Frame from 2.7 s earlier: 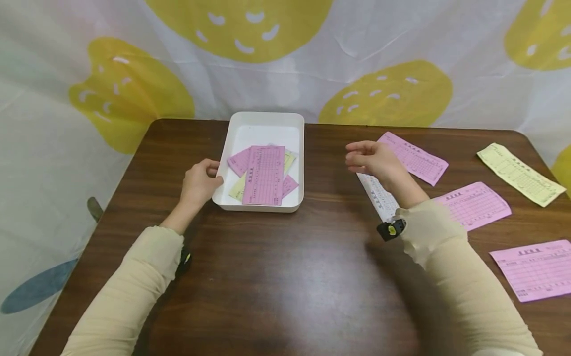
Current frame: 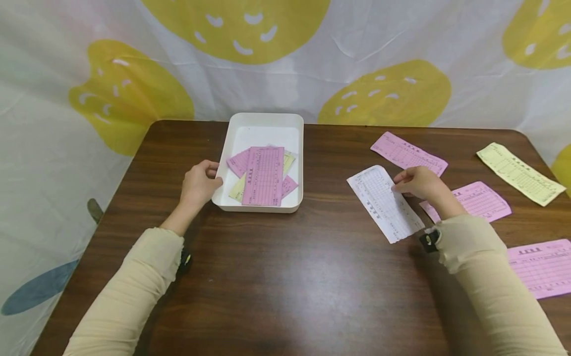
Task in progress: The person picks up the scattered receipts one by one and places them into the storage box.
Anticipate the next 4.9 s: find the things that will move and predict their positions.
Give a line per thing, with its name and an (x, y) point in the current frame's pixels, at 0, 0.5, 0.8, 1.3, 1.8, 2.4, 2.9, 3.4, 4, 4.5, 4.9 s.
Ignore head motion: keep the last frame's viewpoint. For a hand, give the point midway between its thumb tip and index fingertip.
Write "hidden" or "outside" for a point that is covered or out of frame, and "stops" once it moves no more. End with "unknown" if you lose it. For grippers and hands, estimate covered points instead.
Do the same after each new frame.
white paper receipt: (385, 204) (373, 182) (364, 167) (339, 148) (297, 156) (272, 164) (266, 170) (266, 173) (254, 177) stops
right hand: (392, 187) (385, 170) (380, 157) (362, 143) (322, 150) (298, 154) (290, 161) (290, 165) (290, 166) (309, 159) (343, 155)

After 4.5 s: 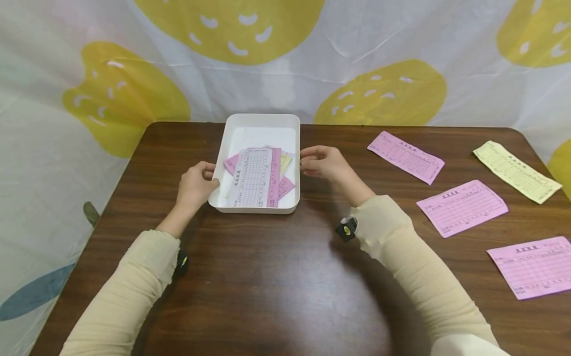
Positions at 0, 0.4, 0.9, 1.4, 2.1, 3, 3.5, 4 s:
right hand: (306, 160) (340, 155) (395, 149) (430, 155) (436, 165) (431, 166) (430, 169) (428, 170)

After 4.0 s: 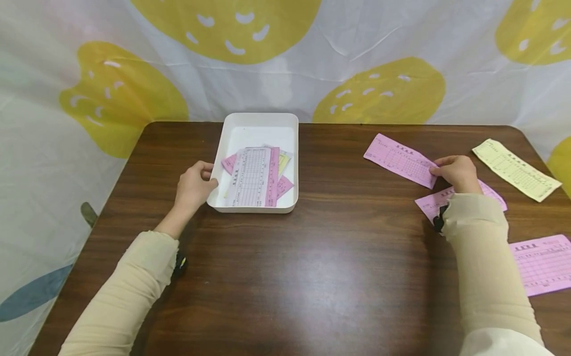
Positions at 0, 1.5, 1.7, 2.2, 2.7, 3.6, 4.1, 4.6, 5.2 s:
pink paper receipt: (401, 160) (373, 132) (344, 134) (290, 155) (267, 164) (254, 184) stops
right hand: (427, 169) (397, 145) (374, 145) (323, 157) (301, 161) (287, 170) (287, 170) (346, 149) (446, 150)

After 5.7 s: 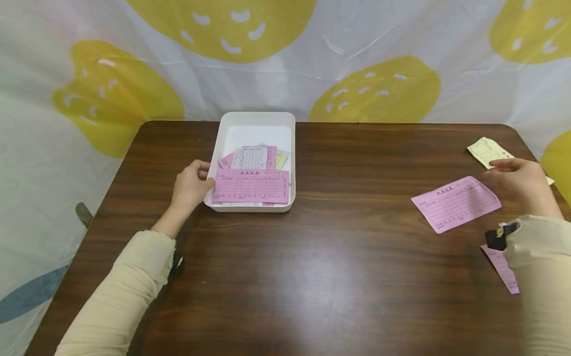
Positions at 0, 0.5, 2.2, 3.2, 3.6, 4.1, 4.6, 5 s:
pink paper receipt: (456, 204) (456, 204) (426, 166) (355, 149) (313, 157) (278, 169) (260, 174) (253, 181)
right hand: (474, 170) (477, 185) (460, 162) (398, 143) (356, 149) (316, 157) (298, 163) (290, 169)

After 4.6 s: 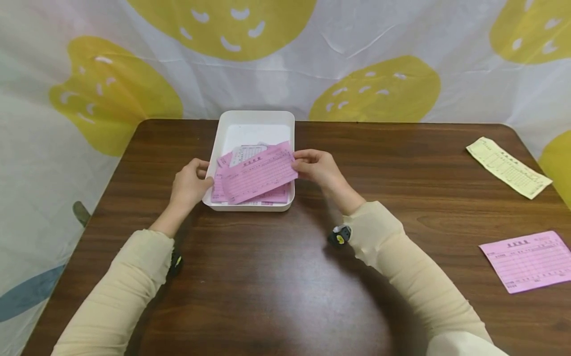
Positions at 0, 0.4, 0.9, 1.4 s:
pink paper receipt: (259, 173) (252, 179) stops
right hand: (297, 162) (289, 168) stops

